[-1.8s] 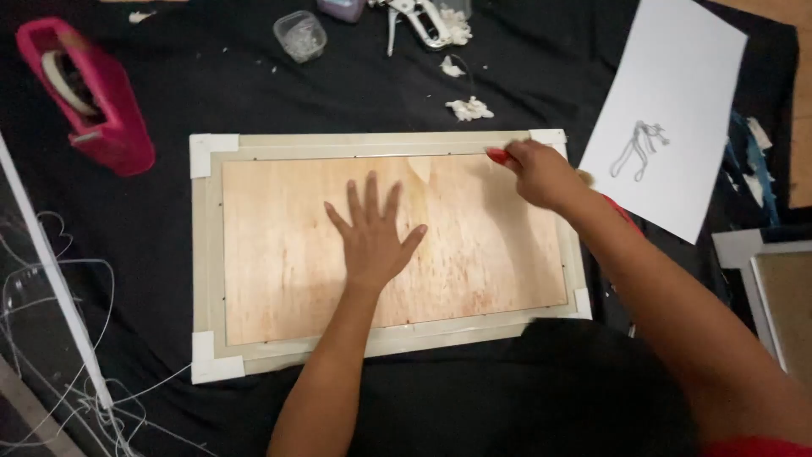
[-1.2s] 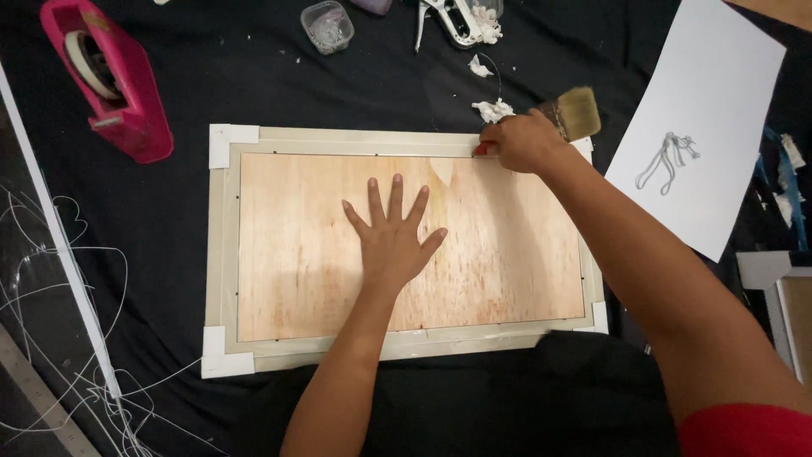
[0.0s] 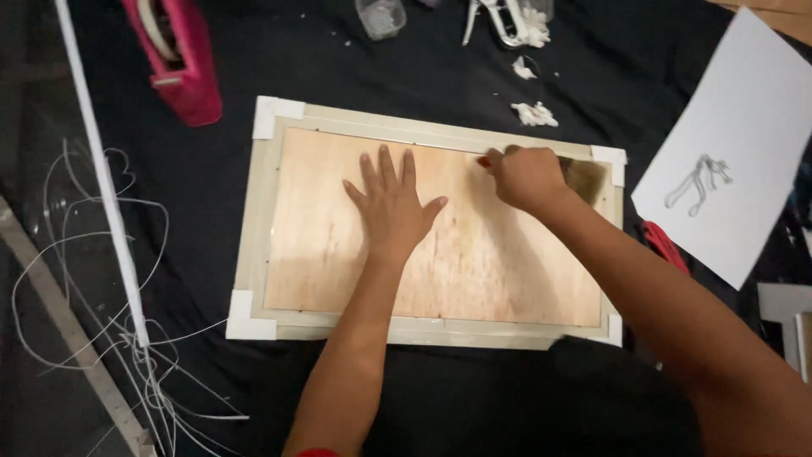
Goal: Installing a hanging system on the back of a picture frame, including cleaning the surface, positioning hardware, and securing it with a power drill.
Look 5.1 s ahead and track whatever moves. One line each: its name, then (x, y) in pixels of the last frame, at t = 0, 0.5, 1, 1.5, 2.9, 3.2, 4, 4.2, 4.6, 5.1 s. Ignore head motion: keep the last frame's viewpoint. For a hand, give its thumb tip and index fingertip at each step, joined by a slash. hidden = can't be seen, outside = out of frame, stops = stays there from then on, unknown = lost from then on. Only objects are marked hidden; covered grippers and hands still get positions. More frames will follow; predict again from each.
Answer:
paintbrush with red-tipped handle: (552, 173) (491, 123) (488, 134) (476, 152) (389, 119) (325, 102) (321, 101) (344, 125) (347, 140) (304, 191)
left hand: (442, 202)/(406, 153) (441, 206)/(401, 158) (441, 207)/(402, 157) (384, 217)/(335, 172) (365, 228)/(333, 200) (371, 228)/(331, 197) (367, 234)/(332, 199) (339, 230)/(330, 201) (325, 225)/(318, 209) (272, 299)/(222, 249)
right hand: (494, 172)/(494, 157) (427, 141)/(424, 132) (436, 158)/(425, 140) (416, 152)/(416, 142) (340, 142)/(320, 130) (307, 150)/(275, 159) (299, 160)/(287, 160) (313, 166)/(290, 165) (296, 166)/(284, 160) (272, 254)/(272, 255)

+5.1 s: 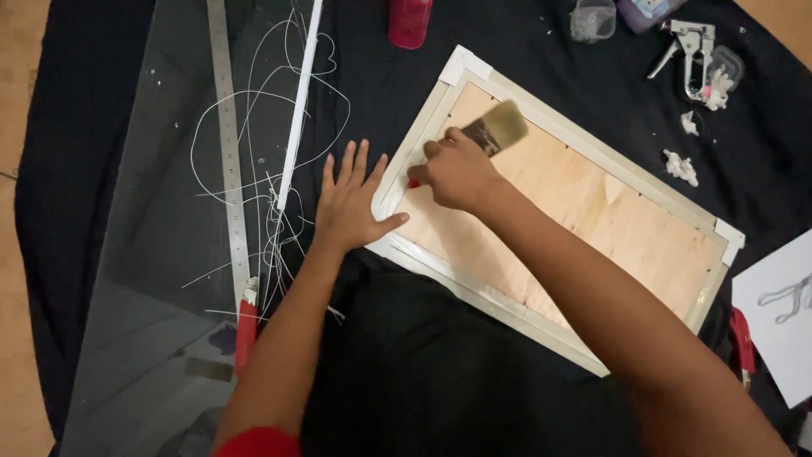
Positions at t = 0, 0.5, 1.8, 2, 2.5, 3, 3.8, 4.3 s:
paintbrush with red-tipped handle: (477, 140) (457, 133) (487, 269) (484, 275) (484, 273) (543, 262) (576, 345) (573, 343)
left hand: (412, 218)/(384, 158) (410, 216)/(387, 156) (418, 223)/(390, 155) (419, 222)/(390, 154) (418, 224)/(391, 154) (418, 223)/(391, 159) (528, 280)/(543, 202) (529, 280)/(545, 201)
right hand: (422, 181)/(417, 182) (423, 178)/(421, 181) (425, 252)/(430, 246) (424, 250)/(430, 247) (424, 248)/(427, 247) (481, 240)/(489, 237) (522, 311)/(520, 305) (522, 300)/(518, 296)

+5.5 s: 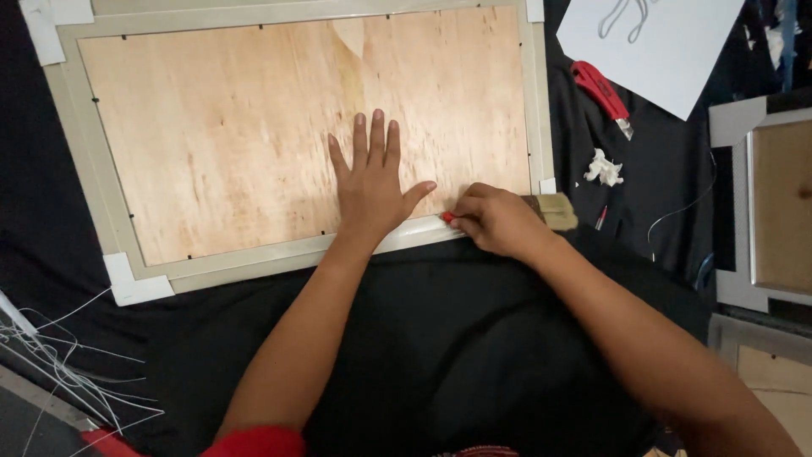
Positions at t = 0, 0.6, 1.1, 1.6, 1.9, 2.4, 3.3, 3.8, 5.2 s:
paintbrush with red-tipped handle: (523, 213) (521, 218) (520, 169) (599, 210) (585, 199) (585, 192) (556, 213) (570, 206) (561, 108)
left hand: (436, 181)/(394, 122) (435, 183)/(395, 123) (435, 187)/(396, 126) (497, 250)/(508, 181) (494, 239)/(509, 180) (495, 239)/(506, 179) (510, 178)/(499, 122) (510, 180)/(499, 123) (467, 139)/(440, 77)
right hand: (452, 226)/(453, 218) (451, 224)/(452, 220) (450, 206)/(444, 206) (533, 210)/(534, 201) (520, 211)/(520, 205) (520, 200)/(518, 198) (536, 172)/(548, 165) (528, 179)/(524, 170) (524, 72)/(517, 62)

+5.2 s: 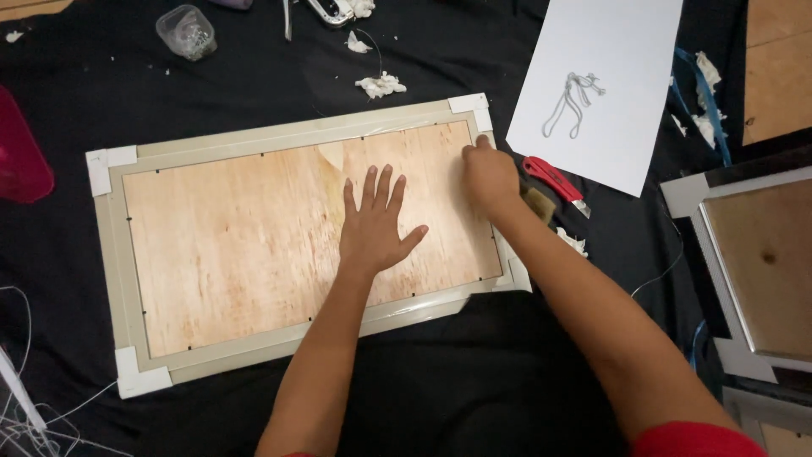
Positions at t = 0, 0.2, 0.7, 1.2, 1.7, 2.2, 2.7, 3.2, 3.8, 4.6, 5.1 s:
paintbrush with red-tipped handle: (520, 193) (528, 185) (532, 132) (513, 88) (509, 90) (507, 142) (606, 282) (618, 291) stops
clear plastic tub of screws: (187, 33) (187, 33) (187, 33) (187, 33) (187, 33) (187, 33) (187, 33) (187, 33) (187, 33) (197, 38) (346, 203)
left hand: (428, 228)/(402, 180) (427, 230)/(403, 182) (394, 267)/(364, 219) (400, 260)/(374, 216) (399, 258)/(375, 212) (400, 259)/(374, 215) (398, 266)/(375, 217) (402, 267)/(376, 218) (348, 249)/(324, 207) (310, 189)/(301, 175) (357, 223)/(336, 185)
right hand: (476, 169)/(471, 162) (475, 160)/(474, 159) (467, 134)/(462, 125) (450, 109)/(444, 108) (451, 119)/(447, 123) (449, 144)/(445, 135) (588, 243)/(583, 227) outside (677, 304)/(667, 340) (210, 31)/(220, 26) (368, 198)/(379, 198)

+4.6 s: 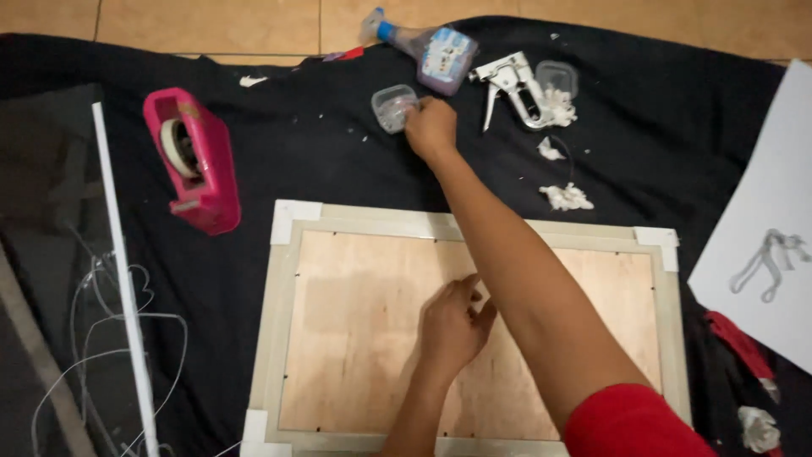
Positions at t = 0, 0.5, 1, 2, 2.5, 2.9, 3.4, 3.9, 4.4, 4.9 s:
clear plastic tub of screws: (395, 109) (537, 332) (578, 390) (579, 382) (579, 382) (579, 382) (579, 382) (575, 384) (562, 389) (561, 369)
small clear bag of hanger hardware: hidden hidden (549, 353) (521, 332) (512, 331) (505, 328) (496, 326) (489, 318) (482, 310) (476, 303)
left hand: (492, 300)/(479, 277) (544, 357)/(534, 311) (547, 355)/(548, 353) (516, 337)/(517, 331) (504, 339)/(505, 335) (494, 337)/(497, 333) (484, 340)/(484, 337) (508, 343)/(513, 324) (504, 336)/(504, 335) (503, 324)/(497, 322)
right hand: (409, 106)/(416, 101) (552, 325)/(554, 322) (613, 390)/(602, 364) (591, 380)/(586, 375) (564, 396)/(575, 384) (600, 382)/(595, 373) (598, 389)/(591, 379) (592, 396)/(582, 379) (585, 386)/(584, 365) (594, 376)/(587, 363)

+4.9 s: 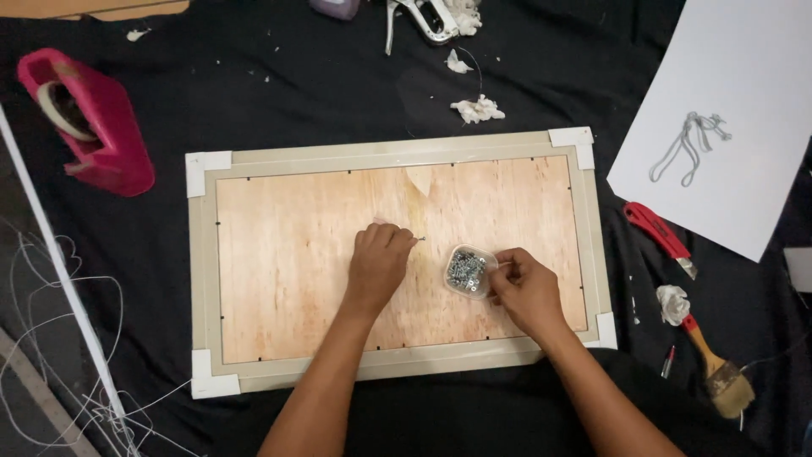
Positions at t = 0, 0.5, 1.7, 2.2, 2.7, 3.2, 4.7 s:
clear plastic tub of screws: (468, 272) (468, 270) (464, 270) (448, 226) (378, 101) stops
small clear bag of hanger hardware: (386, 223) (375, 220) (402, 202) (379, 196) (333, 178) (328, 199) (355, 185)
crumpled white tissue wad: (464, 15) (464, 15) (464, 15) (464, 15) (464, 15) (464, 15) (430, 48)
left hand: (414, 240)/(409, 239) (400, 235)/(398, 237) (419, 255)/(413, 213) (384, 216)/(388, 207) (340, 196)/(339, 181) (333, 199)/(323, 188) (344, 191)/(346, 184)
right hand: (496, 272)/(493, 263) (487, 273)/(488, 260) (508, 272)/(481, 260) (472, 215)/(477, 219) (444, 41)/(443, 47) (402, 214)/(389, 204) (419, 67)/(428, 40)

